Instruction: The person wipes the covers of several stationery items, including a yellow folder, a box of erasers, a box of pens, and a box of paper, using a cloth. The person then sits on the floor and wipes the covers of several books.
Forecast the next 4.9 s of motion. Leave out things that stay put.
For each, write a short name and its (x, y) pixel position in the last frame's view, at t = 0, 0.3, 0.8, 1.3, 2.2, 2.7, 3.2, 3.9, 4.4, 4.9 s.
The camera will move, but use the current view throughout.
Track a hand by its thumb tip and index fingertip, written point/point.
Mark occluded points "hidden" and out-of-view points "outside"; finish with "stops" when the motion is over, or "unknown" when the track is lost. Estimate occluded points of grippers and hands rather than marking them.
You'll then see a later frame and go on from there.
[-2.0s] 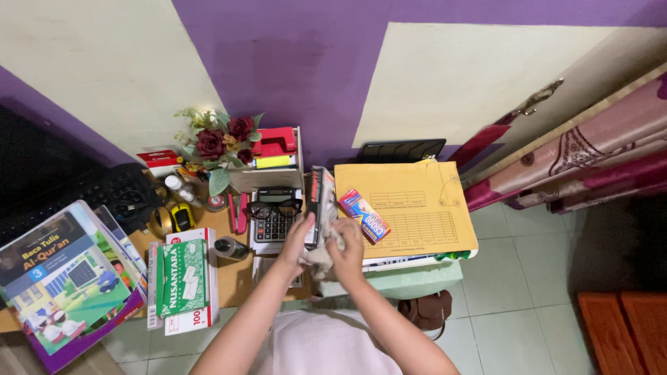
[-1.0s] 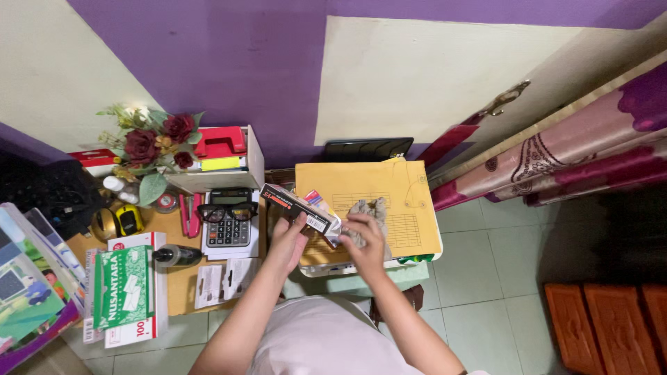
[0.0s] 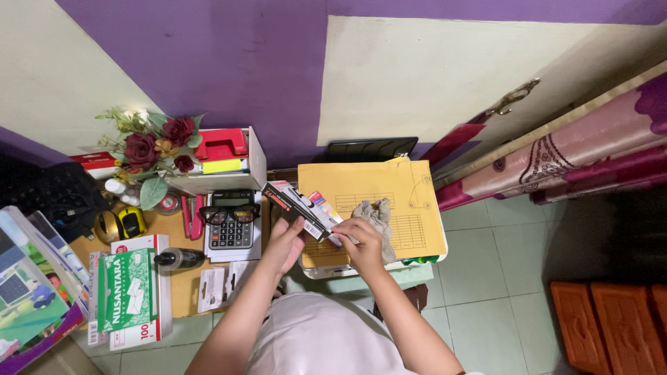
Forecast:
black and white stapler box: (301, 211) (305, 207) (294, 203) (306, 210) (289, 212) (276, 213) (276, 213) (276, 213) hidden hidden
red and blue C6000 box: (321, 205) (321, 205) (324, 216) (330, 201) (314, 191) stops
green Nusantara envelope box: (127, 289) (127, 289) (127, 289) (127, 289) (127, 289) (127, 289) (116, 271) (195, 246) (293, 246) (325, 236)
left hand: (298, 217)/(306, 205) (302, 215)/(313, 206) (304, 207)/(285, 197) (307, 219)/(296, 208) (127, 262)/(124, 253) (156, 290)/(135, 274) (151, 297)/(115, 283) (197, 301)/(162, 265) (260, 240)/(262, 230) (301, 225)/(304, 208)
right hand: (337, 233)/(335, 228) (330, 230)/(339, 220) (327, 247)/(330, 220) (324, 227)/(338, 202) (170, 292)/(164, 265) (146, 305)/(143, 291) (153, 303)/(150, 292) (229, 250)/(235, 237) (325, 234)/(312, 226) (351, 220)/(336, 214)

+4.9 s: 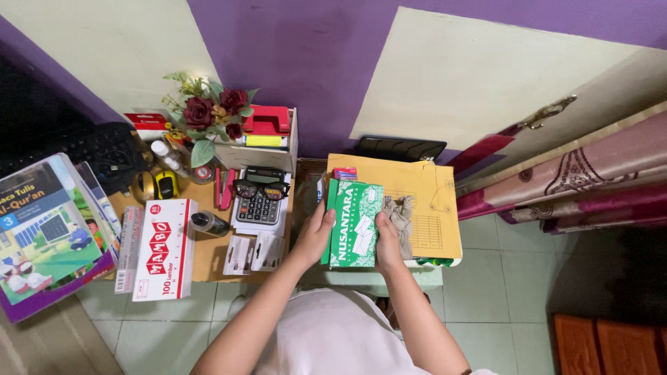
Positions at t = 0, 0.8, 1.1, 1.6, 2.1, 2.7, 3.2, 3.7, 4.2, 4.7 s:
beige cloth: (400, 221) (392, 216) (357, 203) (362, 248) (377, 217) (345, 253) (389, 212) (364, 237) (379, 205) (380, 258)
green Nusantara envelope box: (354, 224) (341, 218) (337, 221) (334, 225) (346, 252) (325, 211) (346, 243) (339, 221) (349, 244) (378, 203)
left hand: (334, 210)/(337, 195) (336, 213)/(331, 206) (339, 225)/(337, 209) (326, 224)/(317, 209) (340, 242)/(340, 225) (317, 212)/(315, 202) (339, 237)/(341, 200) (354, 238)/(318, 202) (355, 244)/(362, 232) (392, 205)/(382, 183)
right hand: (381, 213)/(365, 206) (399, 217)/(404, 201) (352, 227)/(351, 208) (378, 247)/(372, 235) (389, 206)/(384, 204) (352, 251)/(357, 237) (395, 216)/(399, 203) (373, 236)/(372, 218) (368, 220)/(384, 203) (389, 246)/(386, 234)

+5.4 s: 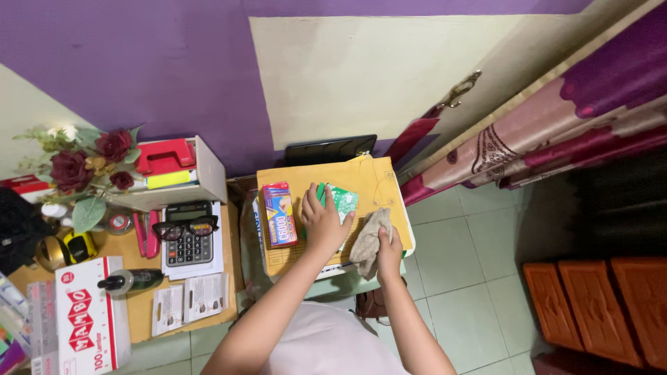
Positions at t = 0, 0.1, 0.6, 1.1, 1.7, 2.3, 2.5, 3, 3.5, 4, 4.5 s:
beige cloth: (369, 242) (364, 239) (249, 277) (147, 326) (120, 360) (84, 346) outside (182, 253) (193, 308) (320, 222) (342, 220)
white and red Mambo envelope box: (85, 318) (85, 318) (85, 318) (88, 314) (125, 297) (83, 321) (87, 309) (191, 308) (243, 259) (273, 250) (302, 245)
left hand: (352, 213)/(326, 187) (346, 219)/(323, 189) (143, 294)/(129, 274) (110, 366)/(58, 357) (132, 341)/(84, 349) outside/(42, 372) outside/(23, 373) (141, 371)/(142, 333) (192, 327)/(194, 290) (235, 305)/(232, 264) (270, 296)/(265, 256)
right hand: (382, 228)/(380, 222) (377, 227)/(375, 219) (254, 278)/(251, 239) (152, 328)/(152, 292) (131, 365)/(125, 327) (98, 351)/(96, 316) outside (189, 273)/(181, 255) (198, 340)/(182, 320) (324, 235)/(334, 221) (349, 226)/(356, 213)

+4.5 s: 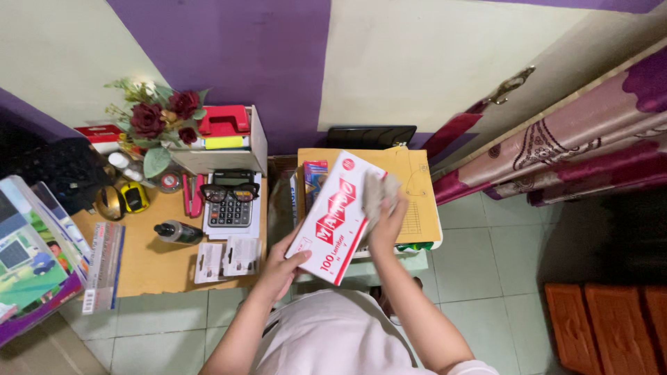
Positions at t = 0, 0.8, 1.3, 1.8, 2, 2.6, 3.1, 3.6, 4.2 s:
beige cloth: (378, 197) (430, 212) (344, 228) (355, 221) (345, 232) (403, 230) (396, 250) (392, 246) (403, 228)
white and red Mambo envelope box: (339, 217) (361, 205) (359, 223) (354, 236) (357, 235) (340, 240) (376, 219) (379, 225) (386, 203)
left hand: (310, 254)/(306, 221) (326, 246)/(328, 225) (324, 265)/(323, 255) (327, 264)/(327, 253) (333, 264)/(325, 253) (302, 245)/(289, 229) (338, 238)/(333, 219) (381, 232)/(381, 209) (389, 209)/(388, 198)
right hand: (385, 202)/(392, 191) (434, 224)/(438, 200) (346, 253)/(347, 232) (354, 240)/(359, 224) (346, 253)/(350, 236) (417, 219)/(413, 201) (402, 238)/(402, 219) (393, 248)/(399, 228) (401, 232)/(404, 217)

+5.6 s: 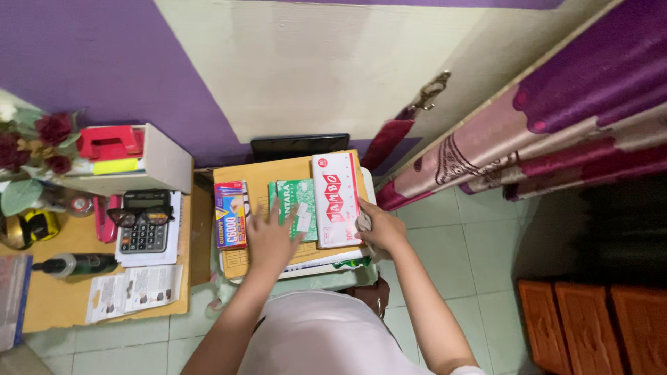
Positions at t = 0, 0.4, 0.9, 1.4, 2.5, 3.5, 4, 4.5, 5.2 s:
beige cloth: (365, 225) (376, 241) (370, 242) (251, 258) (43, 315) (96, 335) (143, 301) (215, 257) (170, 339)
red and blue C6000 box: (231, 214) (252, 209) (263, 210) (261, 203) stops
grey and blue paper fastener box: (10, 300) (10, 300) (10, 300) (10, 300) (34, 284) (133, 258) (195, 244) (212, 282) (178, 272)
left hand: (302, 234)/(291, 204) (268, 219)/(233, 199) (258, 218)/(241, 199) (193, 250)/(174, 221) outside (56, 290)/(93, 254) (157, 275)/(184, 270) (184, 292)/(212, 278) (159, 278)/(180, 260)
right hand: (358, 239)/(363, 198) (360, 240)/(362, 206) (360, 249)/(370, 208) (244, 266)/(251, 234) (37, 321)/(49, 283) (95, 350)/(111, 311) (135, 328)/(156, 298) (203, 270)/(220, 251) (165, 342)/(170, 318)

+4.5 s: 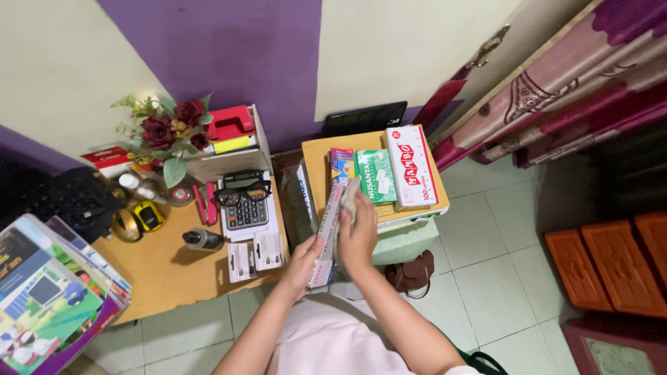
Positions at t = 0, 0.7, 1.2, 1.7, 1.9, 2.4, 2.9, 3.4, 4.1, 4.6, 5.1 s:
beige cloth: (350, 200) (323, 275) (280, 244) (298, 219) (296, 238) (382, 254) (443, 202) (445, 209) (386, 206) (289, 271) (277, 275)
grey and blue paper fastener box: (329, 234) (298, 231) (281, 249) (282, 269) (295, 241) (349, 193) (408, 150) (413, 163) stops
left hand: (320, 238)/(333, 229) (294, 232)/(299, 220) (275, 256)/(271, 220) (280, 266)/(276, 238) (284, 254)/(281, 220) (346, 204)/(334, 183) (410, 176)/(403, 153) (406, 182)/(388, 162) (351, 190)/(338, 170) (215, 260)/(220, 227) (250, 275)/(241, 242)
right hand: (343, 211)/(352, 195) (321, 277)/(317, 259) (275, 269)/(276, 250) (293, 237)/(296, 224) (293, 258)/(293, 245) (374, 230)/(380, 218) (440, 169)/(436, 161) (436, 182)/(428, 175) (384, 190)/(380, 193) (278, 269)/(272, 214) (278, 266)/(271, 225)

